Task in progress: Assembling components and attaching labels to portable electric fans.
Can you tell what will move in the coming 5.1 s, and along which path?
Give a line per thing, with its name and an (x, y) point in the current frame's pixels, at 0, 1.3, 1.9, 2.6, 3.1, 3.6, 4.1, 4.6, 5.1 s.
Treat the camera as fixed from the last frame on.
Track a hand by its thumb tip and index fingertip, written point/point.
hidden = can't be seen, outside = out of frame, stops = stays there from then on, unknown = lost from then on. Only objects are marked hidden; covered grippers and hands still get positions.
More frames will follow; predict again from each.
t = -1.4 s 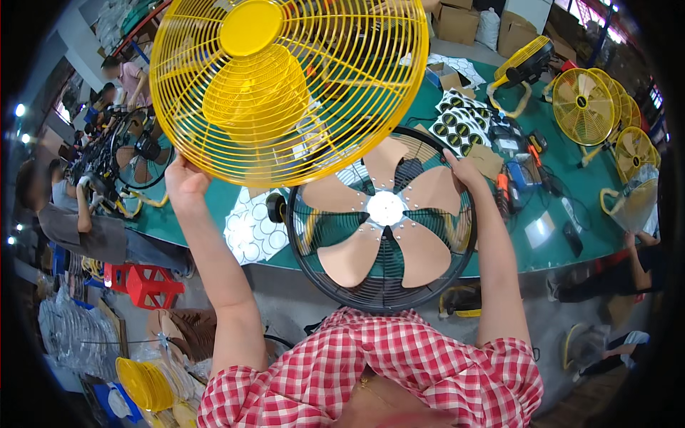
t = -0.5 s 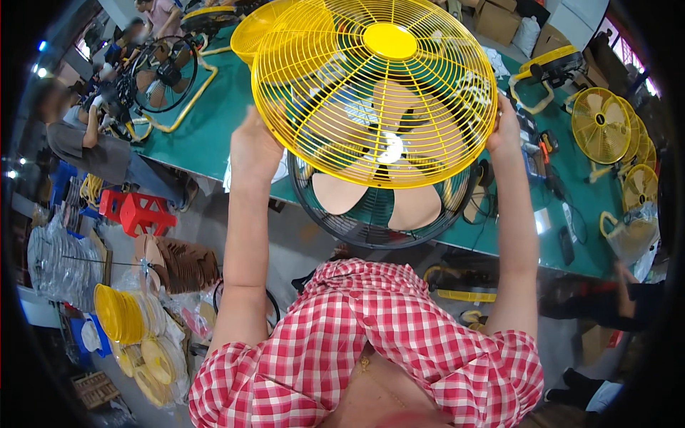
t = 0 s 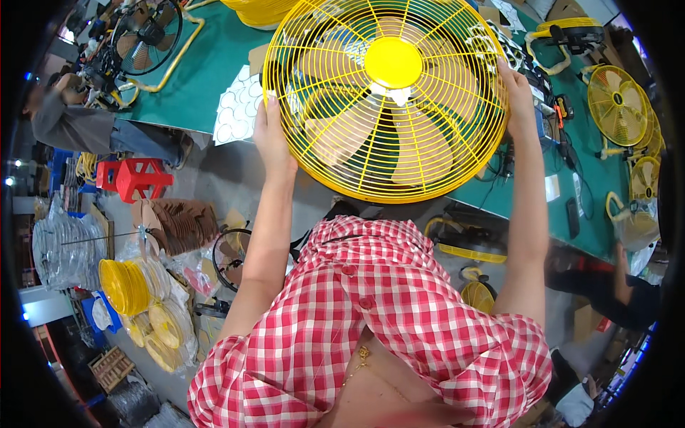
yellow wire fan grille: (390, 77) (387, 100) (391, 102) (389, 99) (378, 91) stops
orange and black electric screwdriver: (520, 137) (520, 137) (520, 137) (520, 137) (524, 138) (592, 173) (581, 273) (559, 305) (493, 328)
handful of small metal screws: hidden hidden hidden hidden hidden hidden hidden (302, 52) (247, 79)
left hand: (272, 101)/(283, 95) (299, 118)/(283, 108) (303, 115)/(284, 107) (273, 118)/(279, 112) (229, 136)/(258, 127) (275, 69)/(273, 65) (314, 67)/(316, 62) (304, 48)/(308, 47) (242, 75)/(254, 73)
right hand: (500, 61)/(498, 70) (462, 61)/(475, 51) (466, 66)/(476, 57) (515, 69)/(513, 64) (508, 148)/(528, 140) (586, 170)/(590, 162) (585, 269)/(601, 253) (558, 304)/(598, 283) (502, 360)/(572, 316)

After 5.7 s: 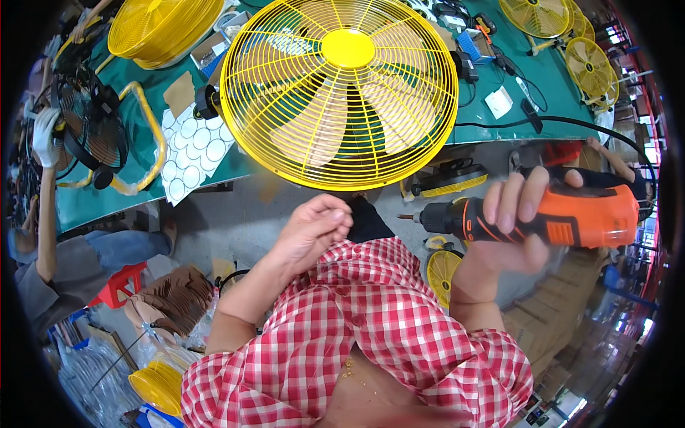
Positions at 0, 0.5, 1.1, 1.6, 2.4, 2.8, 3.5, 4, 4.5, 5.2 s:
orange and black electric screwdriver: (530, 217) (529, 220) (518, 206) (506, 205) (491, 201) (539, 167) (546, 27) (492, 3) outside outside
handful of small metal screws: (345, 217) (388, 222) (388, 214) (383, 219) hidden hidden hidden hidden hidden hidden
left hand: (338, 213)/(346, 207) (380, 219)/(389, 215) (386, 211)/(396, 212) (385, 197)/(395, 206) (376, 198)/(374, 196) (362, 209)/(372, 204) (404, 137)/(404, 138) (367, 118)/(365, 134) (379, 141)/(380, 139) (263, 82)/(273, 79)
right hand: (537, 243)/(579, 161) (543, 259)/(564, 164) (528, 227)/(550, 155) (476, 226)/(507, 161) (420, 211)/(436, 164) (519, 186)/(538, 128) (531, 21)/(547, 25) (479, 3)/(490, 2) outside outside

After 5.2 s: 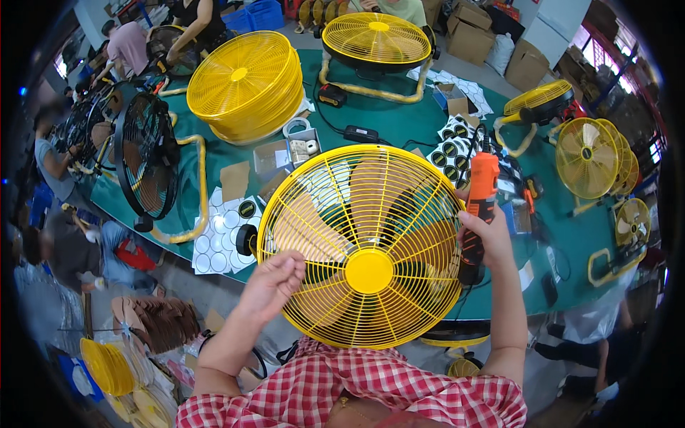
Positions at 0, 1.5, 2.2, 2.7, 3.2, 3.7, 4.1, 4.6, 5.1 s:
orange and black electric screwdriver: (477, 214) (510, 220) (465, 200) (463, 149) (449, 145) (440, 142) (430, 113) (402, 132) (303, 156)
handful of small metal screws: hidden (334, 205) (350, 219) hidden hidden hidden hidden (267, 180) (275, 204)
left hand: (290, 258)/(300, 258) (325, 204)/(334, 197) (345, 213)/(360, 216) (373, 148)/(384, 142) (375, 168)/(379, 133) (374, 176)/(365, 160) (376, 160)/(367, 159) (267, 158)/(276, 164) (267, 204)/(276, 201)
right hand: (463, 215)/(464, 196) (561, 248)/(567, 166) (507, 233)/(506, 140) (436, 148)/(462, 105) (418, 145)/(441, 104) (394, 139)/(419, 101) (384, 121)/(398, 90) (397, 125)/(407, 77) (304, 159)/(316, 87)

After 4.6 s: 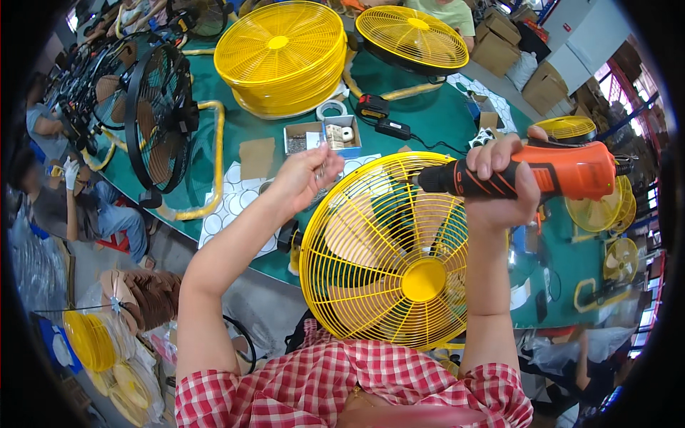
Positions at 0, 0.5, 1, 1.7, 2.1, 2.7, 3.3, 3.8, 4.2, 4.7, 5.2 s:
orange and black electric screwdriver: (522, 175) (471, 190) (468, 161) (426, 148) (395, 133) (433, 115) (348, 233) (336, 225) (326, 215) (325, 249) (320, 219)
handful of small metal screws: (322, 171) (342, 205) (349, 188) hidden hidden hidden (299, 267) (300, 270) hidden hidden hidden
left hand: (325, 146)/(335, 155) (334, 204)/(342, 201) (349, 187)/(354, 186) (349, 169)/(346, 177) (346, 174)/(340, 188) (271, 195)/(282, 198) (291, 269)/(298, 259) (296, 272)/(300, 265) (302, 260)/(300, 247) (287, 269)/(290, 253) (278, 288)/(289, 286)
right hand: (525, 171)/(533, 125) (490, 202)/(494, 120) (481, 167)/(477, 96) (363, 161)/(380, 113) (350, 161)/(340, 137) (429, 105)/(428, 83) (347, 253)/(329, 162) (345, 241)/(312, 166) (291, 252)/(283, 199) (287, 265)/(270, 234) (289, 249)/(283, 207)

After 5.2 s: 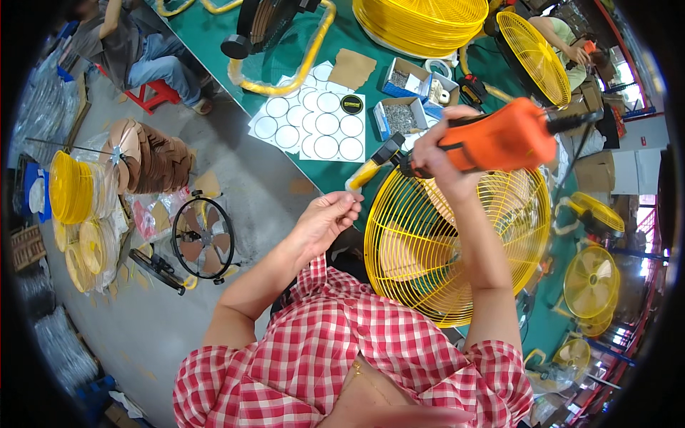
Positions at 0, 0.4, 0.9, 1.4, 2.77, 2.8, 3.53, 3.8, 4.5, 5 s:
orange and black electric screwdriver: (479, 142) (492, 196) (487, 265) (479, 278) (425, 282) (425, 282) (436, 295) (527, 347) (508, 369) (478, 379)
handful of small metal screws: hidden (367, 219) (356, 254) (362, 279) hidden hidden hidden hidden (442, 327) (436, 317)
left hand: (347, 195)/(357, 198) (358, 219)/(366, 216) (347, 257)/(358, 253) (357, 278)/(366, 276) (388, 271)/(373, 261) (388, 272)/(374, 262) (355, 252)/(361, 268) (366, 289)/(374, 283) (441, 320)/(444, 321) (435, 310)/(436, 315)
right hand: (424, 154)/(448, 112) (489, 215)/(494, 134) (494, 278)/(504, 203) (479, 289)/(475, 229) (386, 268)/(404, 253) (386, 269)/(404, 253) (384, 293)/(400, 271) (521, 352)/(559, 322) (500, 382)/(531, 364) (456, 381)/(489, 377)

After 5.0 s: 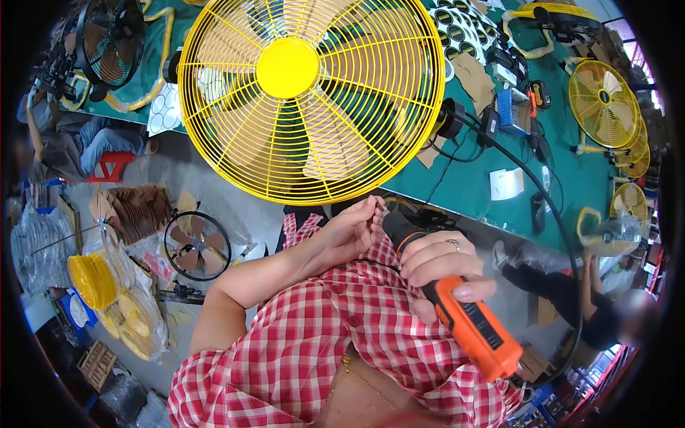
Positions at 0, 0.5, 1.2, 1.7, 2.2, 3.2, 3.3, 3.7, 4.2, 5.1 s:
orange and black electric screwdriver: (449, 294) (444, 286) (419, 296) (514, 268) (566, 297) (587, 161) (569, 138) (610, 217) (623, 253) (577, 205)
small metal screw: hidden hidden hidden hidden hidden (208, 4) outside (321, 27) (464, 151) hidden
left hand: (372, 198)/(379, 204) (371, 201)/(382, 201) (363, 209)/(368, 203) (338, 256)/(363, 244) (248, 34)/(248, 34) (202, 1)/(212, 0) outside (295, 11)/(308, 14) (460, 141)/(463, 145) (471, 104)/(478, 110)
right hand: (412, 305)/(466, 288) (400, 292)/(447, 280) (378, 272)/(404, 272) (495, 276)/(531, 239) (575, 321)/(606, 271) (578, 149)/(584, 129) (568, 122)/(570, 118) (619, 222)/(627, 192) (621, 293)/(639, 226) (564, 183)/(589, 179)

